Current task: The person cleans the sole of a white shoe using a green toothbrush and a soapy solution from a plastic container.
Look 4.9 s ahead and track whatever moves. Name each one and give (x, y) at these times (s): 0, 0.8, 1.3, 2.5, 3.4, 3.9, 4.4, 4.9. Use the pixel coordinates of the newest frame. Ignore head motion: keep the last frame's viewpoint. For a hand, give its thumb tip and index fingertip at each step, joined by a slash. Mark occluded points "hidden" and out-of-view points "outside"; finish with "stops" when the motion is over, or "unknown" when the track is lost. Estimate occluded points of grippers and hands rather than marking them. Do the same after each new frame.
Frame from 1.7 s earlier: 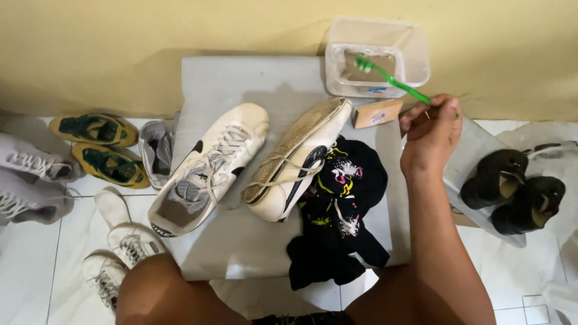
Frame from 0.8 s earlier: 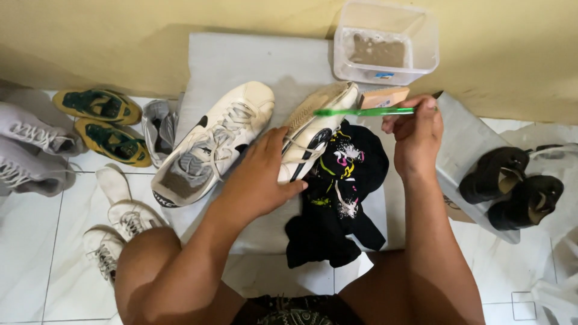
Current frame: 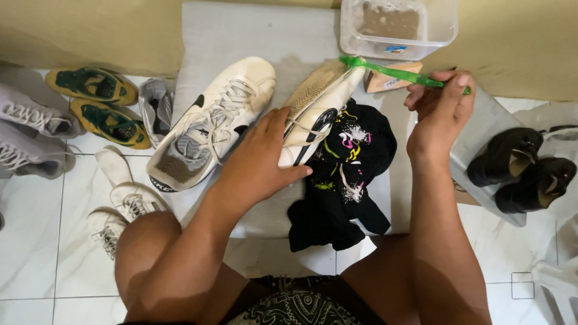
green toothbrush: (406, 76) (407, 74) (404, 80) (401, 91) (410, 82) (401, 89) (398, 92) (406, 81)
right hand: (467, 80)/(440, 79) (462, 78)/(439, 83) (424, 75)/(417, 82) (426, 86)/(419, 89) (434, 81)/(427, 83) (428, 85)/(420, 89) (421, 87)/(416, 92) (432, 80)/(426, 81)

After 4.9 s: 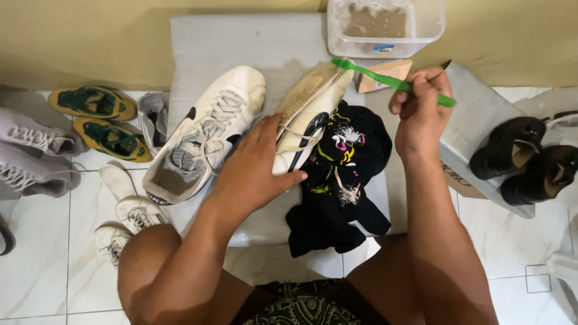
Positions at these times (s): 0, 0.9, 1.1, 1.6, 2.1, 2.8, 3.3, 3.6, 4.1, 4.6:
green toothbrush: (395, 82) (432, 33) (447, 42) (405, 67) (344, 116) (356, 111) (351, 123) (358, 119) (358, 128) (355, 125)
left hand: (306, 177)/(281, 111) (304, 177)/(280, 115) (304, 177)/(279, 115) (291, 165)/(280, 105) (298, 167)/(283, 132) (299, 167)/(266, 113) (299, 161)/(269, 111) stops
right hand: (420, 79)/(415, 80) (431, 48)/(440, 34) (470, 41)/(468, 51) (444, 68)/(436, 65) (360, 113)/(365, 114) (371, 113)/(363, 110) (370, 122)/(362, 122) (375, 121)/(368, 121) (376, 130)/(369, 131) (371, 129)/(365, 130)

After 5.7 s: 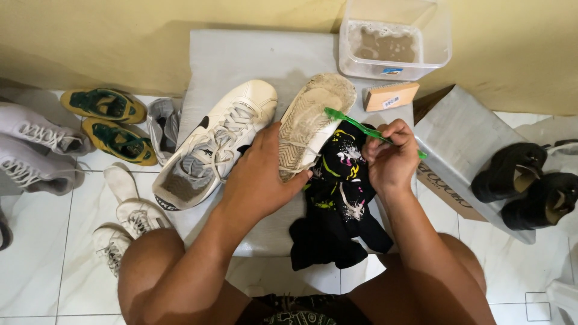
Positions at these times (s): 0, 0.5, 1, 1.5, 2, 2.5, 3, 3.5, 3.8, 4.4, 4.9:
green toothbrush: (375, 134) (366, 140) (367, 142) (348, 132) (347, 138) (344, 140) (358, 121) (348, 136) (346, 132) (353, 119) (358, 123)
right hand: (394, 137)/(387, 136) (386, 140)/(380, 141) (388, 140)/(383, 144) (358, 135)/(353, 136) (367, 132)/(352, 141) (365, 132)/(349, 145) (382, 118)/(363, 125) (372, 126)/(356, 141) (366, 124)/(354, 136) (370, 120)/(360, 126) (386, 119)/(365, 129)

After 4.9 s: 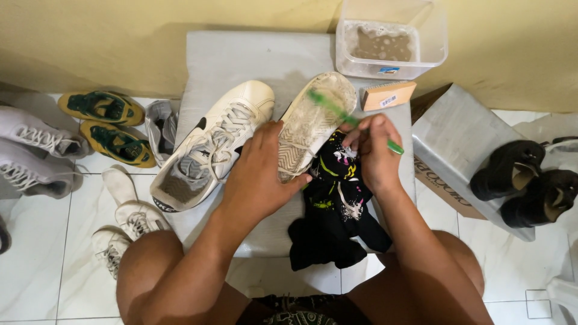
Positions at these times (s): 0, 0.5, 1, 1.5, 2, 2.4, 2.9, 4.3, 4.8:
green toothbrush: (356, 122) (336, 153) (338, 148) (346, 146) (346, 136) (342, 136) (345, 132) (344, 151) (351, 138)
white sneaker with black swoosh: (312, 125) (312, 125) (307, 129) (308, 129) (307, 129) (300, 130) (301, 128) (295, 112) (295, 113)
left hand: (305, 178)/(281, 121) (306, 176)/(280, 121) (286, 195)/(272, 127) (293, 200)/(270, 145) (289, 204)/(266, 146) (283, 200)/(284, 186) (289, 186)/(255, 127) (301, 175)/(260, 124) (303, 178)/(264, 122)
right hand: (383, 118)/(363, 128) (359, 138)/(343, 160) (362, 136)/(343, 155) (372, 132)/(355, 150) (372, 126)/(355, 141) (366, 125)/(348, 141) (368, 124)/(350, 137) (366, 142)/(350, 155) (374, 125)/(358, 140)

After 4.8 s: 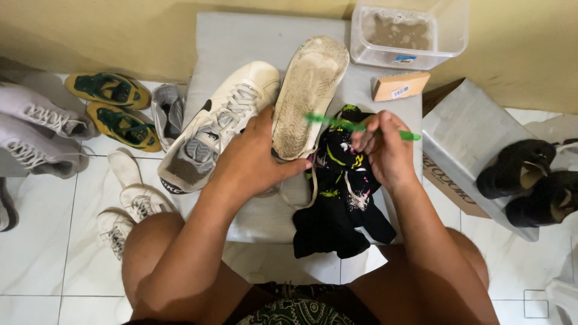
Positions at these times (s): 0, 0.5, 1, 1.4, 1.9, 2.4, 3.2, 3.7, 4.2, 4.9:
green toothbrush: (362, 127) (355, 144) (364, 125) (360, 136) (365, 120) (343, 147) (350, 127) (346, 134) (336, 135) (355, 128)
right hand: (387, 115)/(369, 129) (376, 124)/(365, 145) (393, 111)/(374, 127) (387, 116)/(371, 138) (397, 107)/(375, 121) (366, 128)/(353, 150) (377, 117)/(357, 132) (370, 121)/(352, 138) (360, 126)/(345, 143) (387, 110)/(365, 130)

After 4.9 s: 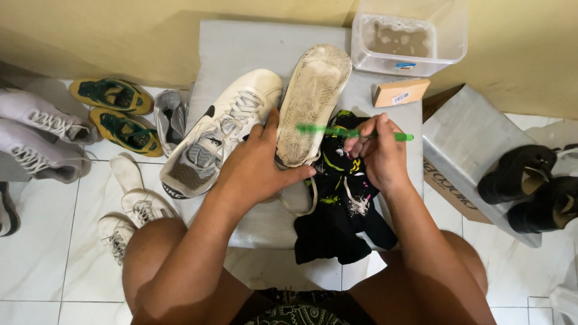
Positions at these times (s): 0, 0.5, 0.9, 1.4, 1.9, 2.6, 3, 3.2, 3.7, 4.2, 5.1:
green toothbrush: (355, 134) (357, 140) (358, 134) (359, 138) (347, 151) (356, 134) (347, 146) (354, 130) (357, 130) (347, 138) (349, 129)
right hand: (387, 116)/(364, 136) (385, 117)/(369, 143) (391, 114)/(369, 136) (388, 114)/(371, 137) (373, 127)/(359, 152) (388, 115)/(366, 137) (380, 121)/(359, 142) (388, 113)/(363, 131) (388, 112)/(366, 130) (379, 120)/(358, 139) (379, 117)/(359, 132)

